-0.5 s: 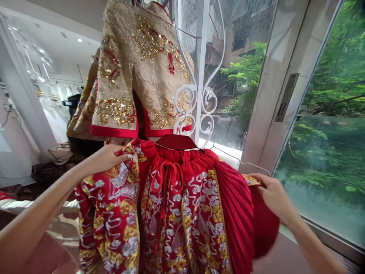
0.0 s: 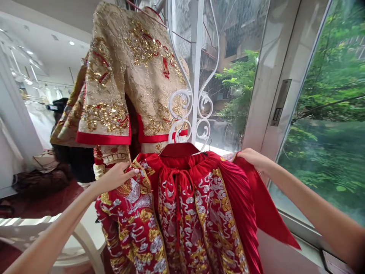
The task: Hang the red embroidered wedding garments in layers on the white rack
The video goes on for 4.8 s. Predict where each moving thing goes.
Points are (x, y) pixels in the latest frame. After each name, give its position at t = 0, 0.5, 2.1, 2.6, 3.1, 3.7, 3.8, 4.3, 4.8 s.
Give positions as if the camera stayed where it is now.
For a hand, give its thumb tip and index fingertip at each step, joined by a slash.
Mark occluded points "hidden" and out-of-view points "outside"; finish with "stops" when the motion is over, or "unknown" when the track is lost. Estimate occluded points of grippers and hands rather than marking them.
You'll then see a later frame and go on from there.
red embroidered jacket: (134, 217) (128, 228) hidden (162, 214) (165, 221) (179, 227) (179, 227) (178, 231) (176, 231)
right hand: (236, 159)/(236, 164) (219, 158)/(224, 163) (205, 219)/(197, 199) (233, 188)/(237, 178) (236, 202)/(231, 208) (208, 153)/(204, 154) (209, 153)/(205, 155) (207, 151)/(203, 157) (204, 148)/(204, 156)

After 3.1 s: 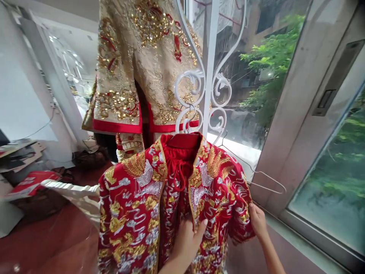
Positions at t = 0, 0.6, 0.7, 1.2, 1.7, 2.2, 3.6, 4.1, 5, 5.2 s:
red embroidered jacket: (171, 209) (181, 220) (181, 220) (178, 224) (176, 224) (172, 234) (178, 209) (180, 212) (186, 206) (193, 205)
left hand: (201, 222)/(201, 220) (159, 150)/(157, 153) (160, 149)/(157, 155) (167, 145)/(151, 153) (165, 147)/(163, 156) (164, 147)/(158, 152) (166, 219)/(156, 205) (152, 222)/(154, 203) (172, 244)/(172, 261) (202, 234)/(200, 237)
right hand: (250, 205)/(244, 210) (220, 148)/(216, 148) (221, 147)/(217, 149) (219, 145)/(214, 151) (214, 141)/(215, 150) (221, 147)/(214, 155) (216, 206)/(217, 197) (217, 212)/(223, 214) (216, 220)/(213, 222) (200, 227)/(198, 224)

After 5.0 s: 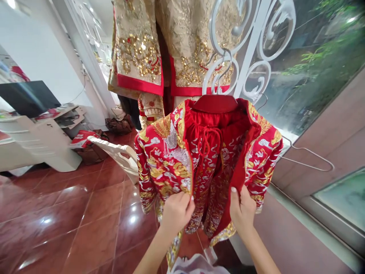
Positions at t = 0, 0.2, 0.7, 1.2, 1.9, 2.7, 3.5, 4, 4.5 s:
red embroidered jacket: (202, 171) (210, 172) (206, 164) (203, 168) (204, 161) (205, 162) (204, 159) (204, 157) (203, 153)
left hand: (188, 197)/(187, 208) (215, 196)/(213, 198) (203, 178)/(200, 180) (203, 132)/(201, 141) (198, 167)/(192, 169) (191, 213)/(190, 221) (194, 223)/(194, 222) (198, 226)/(199, 228) (206, 230)/(204, 230)
right hand: (233, 188)/(228, 189) (217, 190)/(214, 187) (223, 172)/(227, 168) (243, 136)/(245, 114) (218, 173)/(223, 169) (202, 215)/(203, 215) (212, 218)/(210, 218) (210, 233)/(211, 221) (210, 228)/(212, 220)

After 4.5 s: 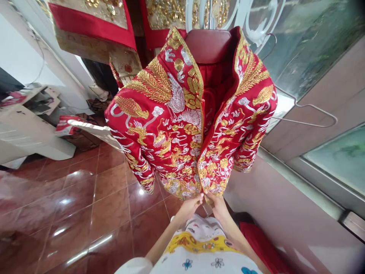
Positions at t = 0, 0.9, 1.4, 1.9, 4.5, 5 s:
red embroidered jacket: (197, 126) (196, 123) (197, 124) (197, 125) (195, 146) (195, 147)
left hand: (203, 194)/(201, 194) (202, 191)/(199, 185) (201, 192)/(197, 186) (200, 194)/(197, 189) (193, 213)/(192, 215) (127, 98)/(127, 93)
right hand: (206, 192)/(208, 186) (205, 196)/(206, 190) (205, 194)/(205, 192) (205, 193)/(203, 194) (273, 65)/(265, 66) (258, 85)/(261, 84)

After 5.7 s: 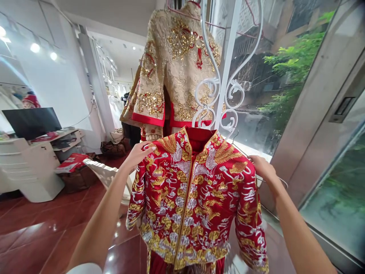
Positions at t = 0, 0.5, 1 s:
thin white wire hanger: (251, 161) (244, 149) (233, 132)
left hand: (156, 147)/(155, 144) (155, 146)/(153, 139) (163, 151)/(168, 146)

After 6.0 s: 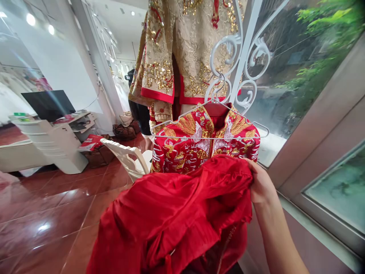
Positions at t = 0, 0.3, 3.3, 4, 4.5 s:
red skirt with narrow gold trim: (177, 221) (200, 230) (223, 204) (208, 183) (208, 182)
right hand: (240, 163)/(239, 164) (248, 155)/(250, 159) (285, 152)/(283, 149) (264, 138)/(264, 141) (259, 137)/(259, 136)

